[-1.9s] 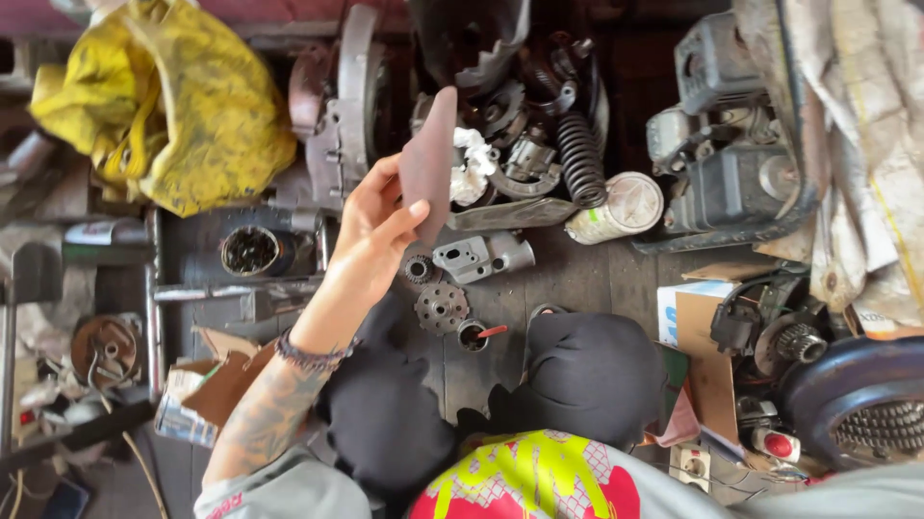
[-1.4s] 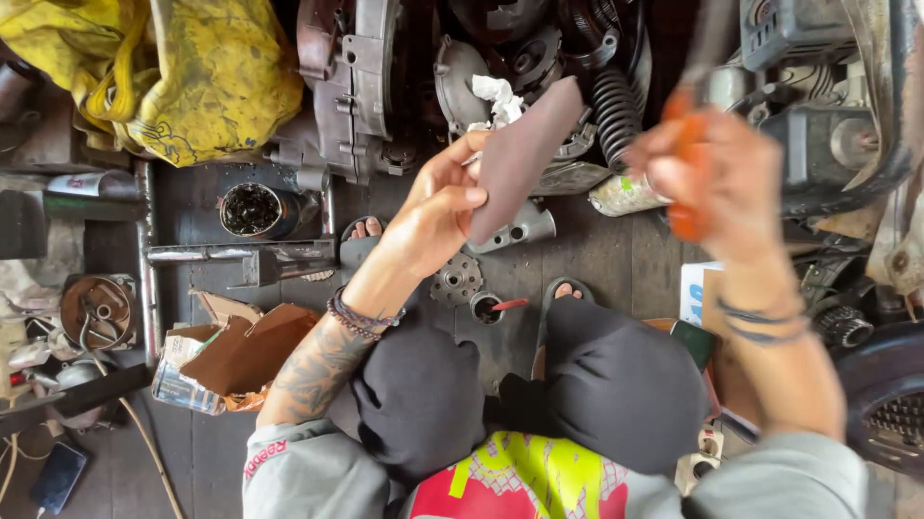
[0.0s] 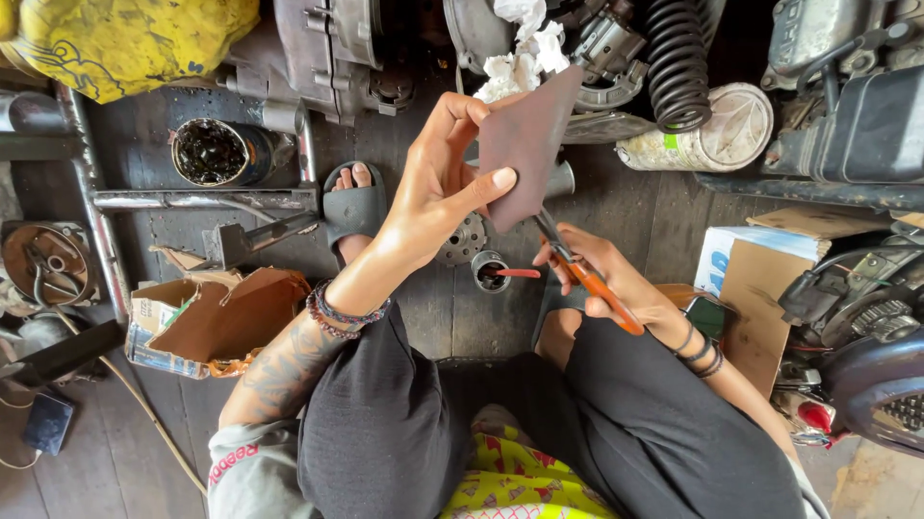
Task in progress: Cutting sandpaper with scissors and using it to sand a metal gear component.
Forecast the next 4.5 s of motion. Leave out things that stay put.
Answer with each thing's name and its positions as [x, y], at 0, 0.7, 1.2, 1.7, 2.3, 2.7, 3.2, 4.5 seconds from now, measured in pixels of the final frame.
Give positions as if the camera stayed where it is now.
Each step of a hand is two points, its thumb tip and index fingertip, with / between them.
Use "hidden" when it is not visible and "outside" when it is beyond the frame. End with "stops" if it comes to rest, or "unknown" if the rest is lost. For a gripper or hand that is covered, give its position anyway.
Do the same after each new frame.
reddish-brown sandpaper: [525, 147] [533, 163] [519, 164] [509, 172] [512, 174] [502, 180] [507, 197] [512, 235]
left hand: [511, 179]/[486, 133] [512, 196]/[498, 140] [499, 200]/[477, 148] [491, 203]/[471, 152] [500, 206]/[477, 155] [500, 191]/[481, 203] [500, 199]/[471, 219] [508, 232]/[489, 241]
right hand: [590, 307]/[540, 268] [592, 309]/[536, 265] [550, 300]/[569, 262] [551, 290]/[565, 273] [546, 282]/[566, 275] [558, 297]/[557, 278] [547, 293]/[561, 279] [543, 283]/[550, 283]

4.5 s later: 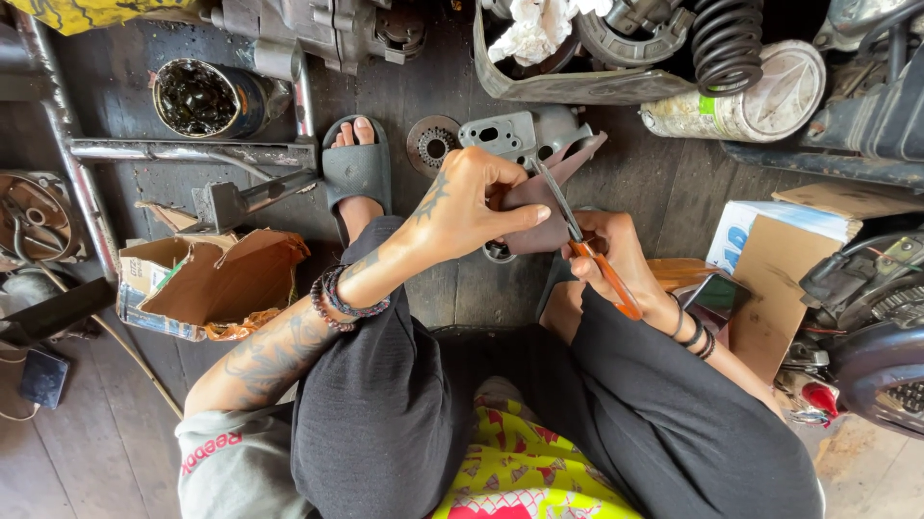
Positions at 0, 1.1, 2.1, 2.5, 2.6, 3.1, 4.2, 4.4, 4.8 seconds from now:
orange-handled scissors: [583, 247] [578, 242] [661, 186] [677, 159] [655, 163] [638, 180] [678, 157] stops
reddish-brown sandpaper: [537, 211] [531, 209] [533, 218] [533, 213] [534, 208] [583, 188] [597, 174] [595, 170] [611, 162]
pointed sandpaper offcut: hidden hidden [571, 159] [605, 188] [603, 190] hidden hidden hidden hidden
left hand: [532, 208]/[511, 216] [541, 208]/[520, 210] [544, 217]/[530, 227] [549, 208]/[538, 220] [546, 196]/[533, 213] [586, 171]/[575, 185] [571, 172]/[558, 173] [571, 170]/[554, 167] [585, 162]/[603, 147]
right hand: [568, 263]/[569, 261] [568, 252]/[559, 258] [591, 233]/[613, 203] [612, 179]/[639, 170] [610, 177]/[636, 169] [589, 229]/[607, 192] [618, 188]/[654, 160] [614, 185]/[653, 156] [614, 170]/[665, 147]

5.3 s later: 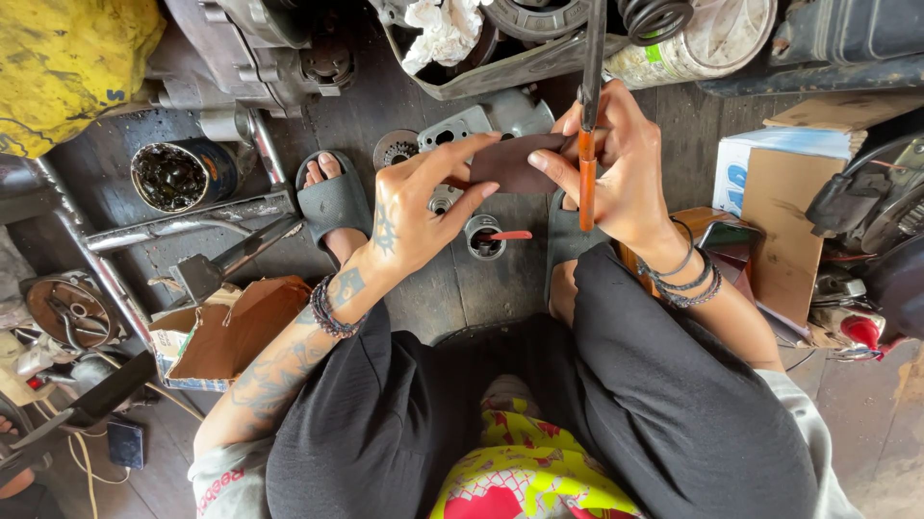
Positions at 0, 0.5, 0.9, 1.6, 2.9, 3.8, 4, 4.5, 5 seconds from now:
orange-handled scissors: [588, 130] [563, 157] [614, 134] [531, 211] [535, 204] [536, 206] [539, 204] [548, 214] [558, 217]
reddish-brown sandpaper: [515, 163] [507, 165] [492, 139] [473, 106] [485, 138] [480, 161] [486, 151] [493, 170] [500, 180]
left hand: [489, 182]/[481, 140] [485, 171]/[477, 155] [463, 153]/[453, 144] [448, 134]/[435, 129] [478, 160]/[461, 155] [487, 167]/[477, 174] [485, 159]/[477, 163] [494, 186]/[481, 195] [502, 192]/[486, 203]
right hand: [536, 161]/[573, 131] [533, 161]/[554, 134] [555, 173]/[588, 125] [533, 274]/[504, 206] [516, 238]/[532, 217] [530, 229]/[530, 225] [538, 243]/[528, 225] [612, 235]/[539, 251] [628, 216]/[549, 253]

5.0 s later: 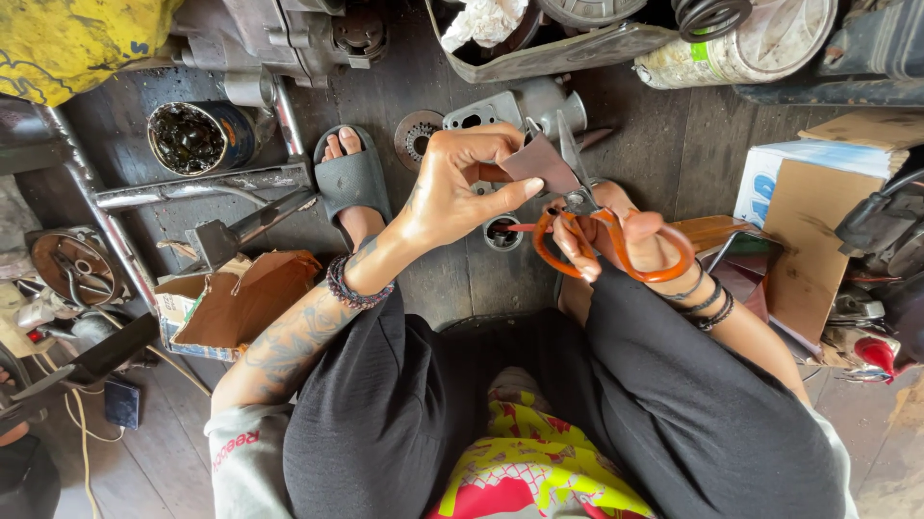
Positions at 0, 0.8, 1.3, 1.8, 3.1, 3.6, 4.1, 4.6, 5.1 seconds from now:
orange-handled scissors: [588, 212] [578, 203] [583, 208] [586, 207] [583, 206] [583, 206] [607, 196] [642, 135] [656, 138]
reddish-brown sandpaper: [540, 167] [531, 154] [533, 166] [538, 169] [538, 185] [534, 189] [490, 149] [523, 195] [524, 196]
left hand: [541, 180]/[522, 191] [535, 171]/[517, 182] [533, 166]/[525, 183] [542, 172]/[516, 193] [538, 186]/[511, 202] [534, 192]/[508, 204] [502, 163]/[486, 175] [524, 214]/[528, 203] [521, 210]/[529, 212]
right hand: [663, 216]/[574, 248] [668, 211]/[560, 236] [636, 240]/[550, 243] [657, 228]/[559, 246] [648, 214]/[569, 246] [644, 225]/[571, 243] [627, 231]/[582, 193] [575, 200]/[597, 165] [563, 202]/[593, 157]

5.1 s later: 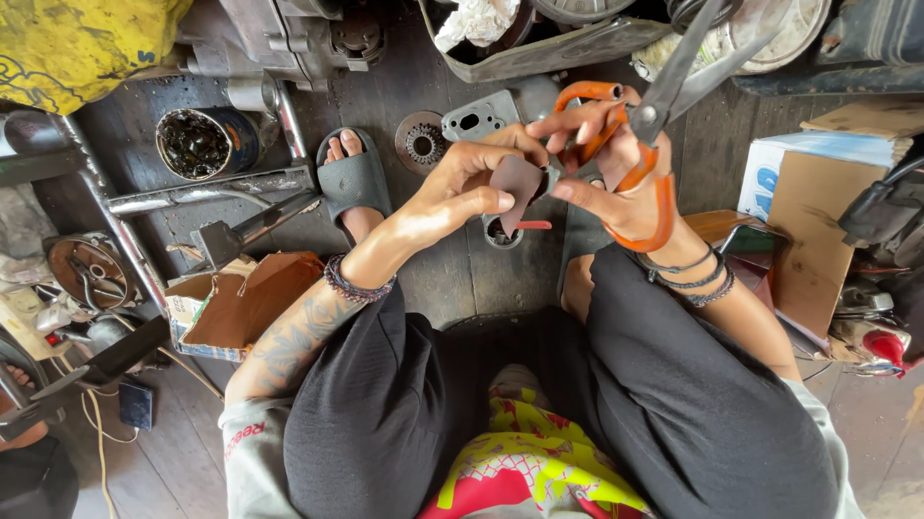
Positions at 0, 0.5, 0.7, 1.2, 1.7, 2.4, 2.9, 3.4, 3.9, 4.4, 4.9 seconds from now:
orange-handled scissors: [644, 127] [659, 129] [674, 112] [655, 120] [652, 127] [674, 133] [695, 127] [670, 144] [665, 147] [640, 128] [618, 142]
reddish-brown sandpaper: [515, 187] [526, 142] [529, 153] [525, 143] [474, 88] [568, 150] [576, 152] [569, 156] [564, 161] [544, 150] [547, 136]
left hand: [511, 201]/[521, 204] [519, 165]/[507, 164] [521, 176]/[504, 176] [513, 147]/[507, 159] [460, 111]/[464, 94] [537, 169]/[560, 148] [532, 160]/[537, 140] [549, 190]/[550, 158] [537, 182]/[527, 170] [526, 168]/[509, 146] [535, 153]/[523, 139]
right hand: [554, 193]/[583, 147] [572, 174]/[596, 145] [596, 170]/[613, 139] [586, 183]/[603, 152] [593, 190]/[610, 160] [576, 148]/[624, 123] [594, 152]/[642, 111] [578, 157]/[629, 131] [562, 179]/[613, 140] [548, 170]/[588, 129] [558, 146]/[588, 119]

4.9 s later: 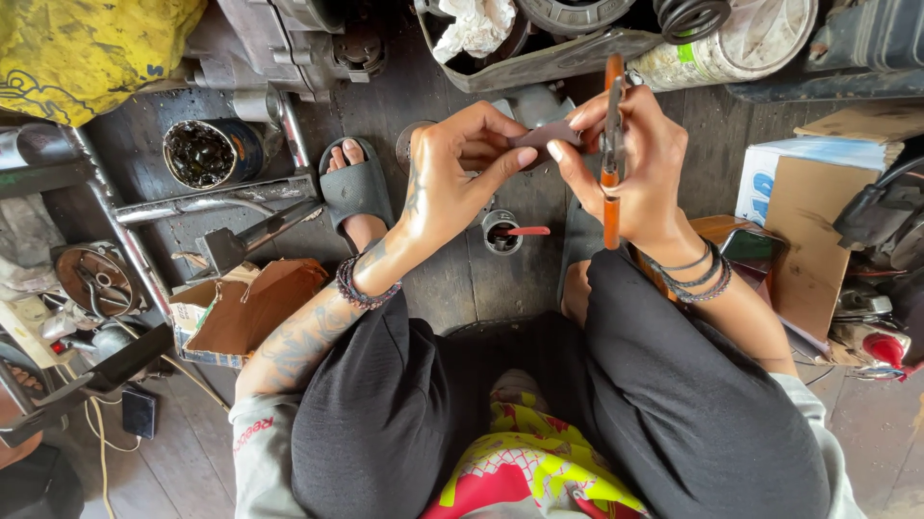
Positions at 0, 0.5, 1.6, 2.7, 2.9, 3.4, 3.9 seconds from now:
orange-handled scissors: [612, 147] [621, 142] [617, 167] [646, 171] [650, 164] [612, 158] [669, 117]
reddish-brown sandpaper: [543, 141] [536, 148] [546, 144] [551, 181] [557, 164] [549, 146] [532, 130]
left hand: [531, 158]/[519, 144] [521, 153]/[518, 144] [536, 158]/[524, 144] [542, 183]/[558, 156] [540, 172]/[538, 162] [531, 154]/[529, 149] [511, 140]/[512, 122]
right hand: [554, 150]/[583, 125] [558, 156]/[584, 126] [568, 156]/[591, 148] [570, 181]/[605, 168] [582, 177]/[608, 159] [561, 152]/[598, 130] [586, 181]/[616, 125]

